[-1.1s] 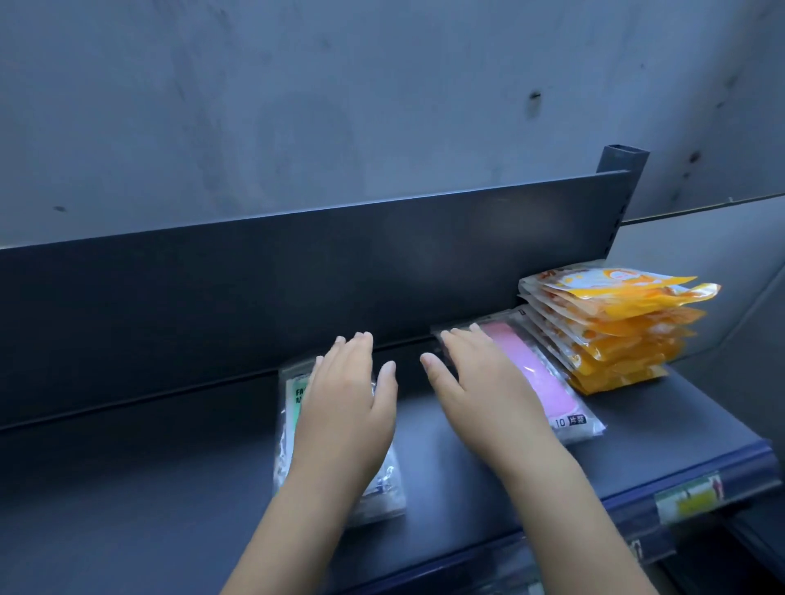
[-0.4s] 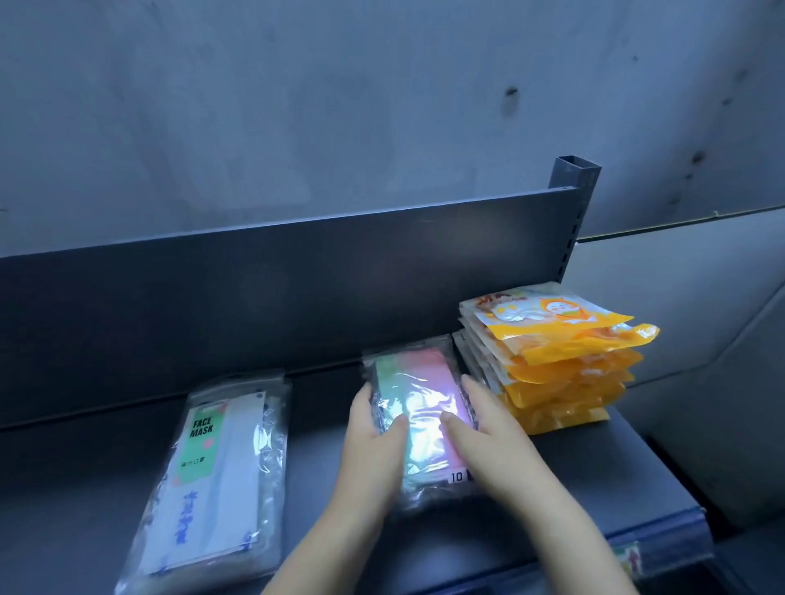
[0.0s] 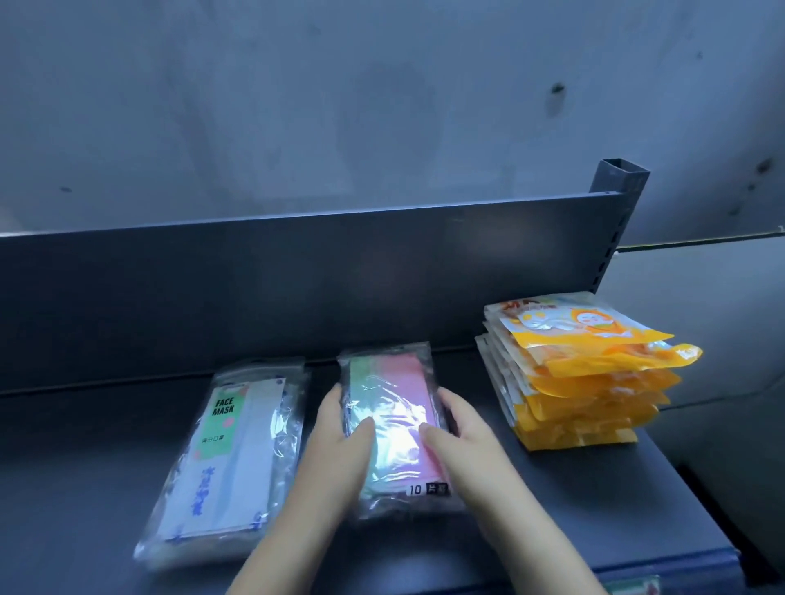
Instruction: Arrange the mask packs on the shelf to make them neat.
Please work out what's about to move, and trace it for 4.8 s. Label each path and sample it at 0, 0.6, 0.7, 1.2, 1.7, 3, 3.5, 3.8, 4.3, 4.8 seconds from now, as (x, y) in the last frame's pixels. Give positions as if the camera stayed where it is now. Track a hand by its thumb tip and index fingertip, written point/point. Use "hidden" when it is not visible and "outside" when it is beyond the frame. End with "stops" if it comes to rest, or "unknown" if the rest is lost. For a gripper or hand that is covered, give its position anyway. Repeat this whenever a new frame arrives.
stack of yellow mask packs: (580, 368) (580, 368) (580, 368) (580, 368) (580, 368) (537, 376) stops
left hand: (367, 417)/(342, 375) (347, 398)/(328, 374) (354, 400)/(329, 375) (395, 363)/(365, 328) (524, 311)/(487, 302) (495, 334)/(516, 341) (501, 338)/(512, 347) (496, 335)/(503, 342) stops
right hand: (421, 432)/(417, 397) (425, 411)/(436, 378) (420, 414)/(426, 381) (415, 407)/(428, 363) (665, 297)/(657, 280) (617, 333)/(571, 341) (598, 337)/(558, 340) (612, 327)/(573, 319) stops

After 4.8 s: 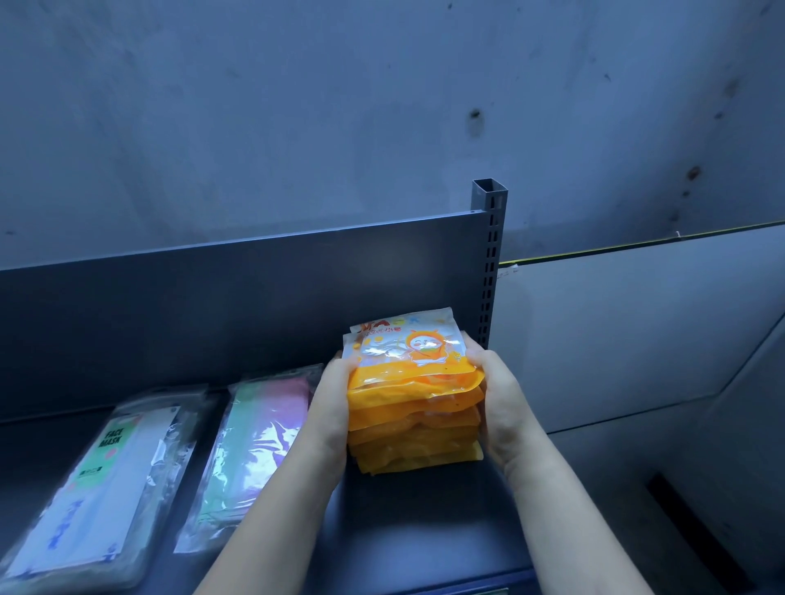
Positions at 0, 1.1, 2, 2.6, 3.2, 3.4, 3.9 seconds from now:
pink and green mask packs: (256, 454) (256, 454) (256, 454) (256, 454) (262, 440) (263, 438) (251, 442)
left hand: (361, 355)/(381, 361) (125, 415)/(127, 383) (73, 456)/(78, 417) (150, 434)/(164, 389) (210, 440)/(220, 415) (209, 441)/(221, 417) (206, 451)/(213, 419)
right hand: (470, 344)/(436, 332) (139, 411)/(167, 366) (100, 457)/(159, 410) (219, 428)/(257, 385) (306, 440)/(310, 419) (304, 437)/(314, 417) (284, 447)/(284, 422)

